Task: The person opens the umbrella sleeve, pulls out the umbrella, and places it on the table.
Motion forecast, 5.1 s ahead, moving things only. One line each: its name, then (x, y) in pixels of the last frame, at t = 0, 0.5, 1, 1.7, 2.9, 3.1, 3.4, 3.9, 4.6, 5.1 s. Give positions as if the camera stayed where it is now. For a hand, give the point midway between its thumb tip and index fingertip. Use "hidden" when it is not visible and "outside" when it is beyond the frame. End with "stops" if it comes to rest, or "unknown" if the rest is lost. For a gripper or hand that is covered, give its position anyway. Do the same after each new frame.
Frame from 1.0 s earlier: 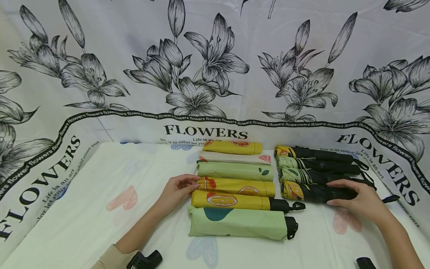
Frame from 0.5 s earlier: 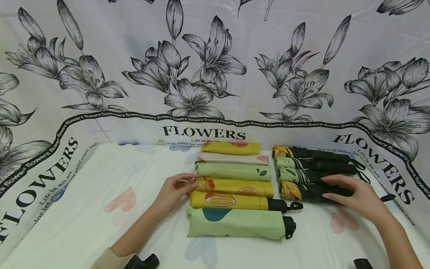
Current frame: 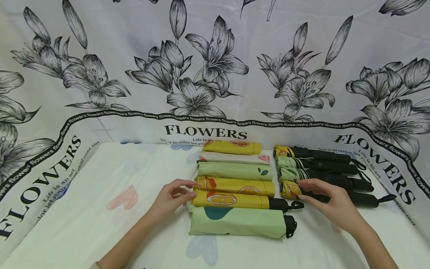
left hand: (189, 191) (193, 197) (193, 198) (192, 202) (190, 198) stops
right hand: (296, 192) (279, 199) (274, 203) (273, 205) (281, 206) (281, 206) (281, 207) (284, 207) (288, 207) (295, 208)

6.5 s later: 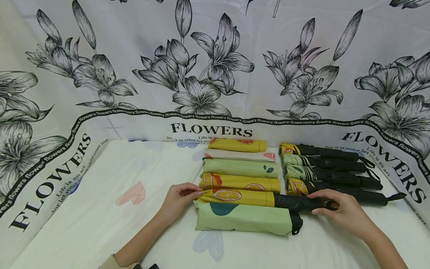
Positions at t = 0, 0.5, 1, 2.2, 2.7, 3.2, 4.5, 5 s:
black and yellow folded umbrella: (286, 202) (287, 202) (288, 202) (287, 202) (288, 203) (290, 203) (314, 206) (319, 207)
right hand: (307, 207) (307, 208) (315, 208) (288, 203) (288, 203) (290, 204) (314, 207) (319, 208)

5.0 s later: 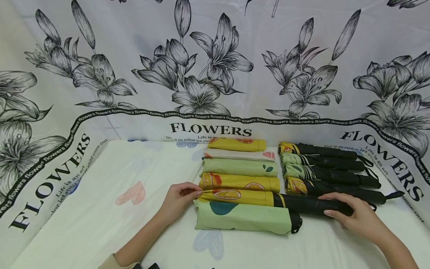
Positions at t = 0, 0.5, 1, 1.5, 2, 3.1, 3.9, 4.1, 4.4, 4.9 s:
black and yellow folded umbrella: (318, 205) (324, 206) (326, 207) (325, 207) (325, 206) (334, 207) (341, 208) stops
right hand: (318, 207) (327, 207) (334, 210) (320, 203) (304, 207) (315, 208) (326, 209) (326, 209) (326, 209) (322, 205)

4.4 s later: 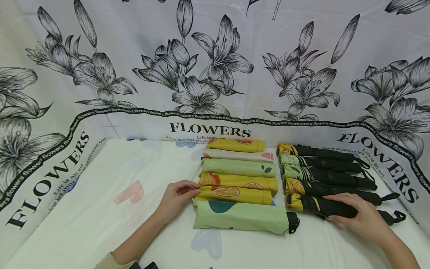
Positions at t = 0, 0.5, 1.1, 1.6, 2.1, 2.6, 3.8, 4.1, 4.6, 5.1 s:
left hand: (195, 191) (194, 190) (194, 191) (196, 196) (197, 205) (197, 210) (193, 205) (192, 203) stops
right hand: (323, 210) (320, 205) (298, 208) (290, 214) (287, 222) (286, 223) (283, 223) (286, 223) (300, 223) (310, 226)

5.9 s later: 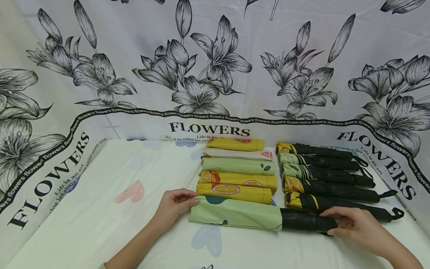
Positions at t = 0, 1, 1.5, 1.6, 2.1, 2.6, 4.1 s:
black and green folded umbrella: (294, 220) (295, 221) (295, 221) (295, 221) (296, 222) (301, 223) (328, 228)
right hand: (322, 226) (308, 216) (281, 221) (280, 221) (280, 222) (287, 224) (320, 233)

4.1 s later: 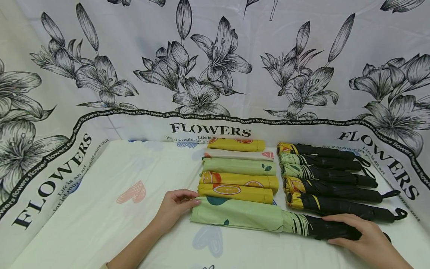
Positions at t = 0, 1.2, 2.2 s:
black and green folded umbrella: (329, 229) (341, 227) (343, 225)
right hand: (322, 233) (341, 231) (342, 229)

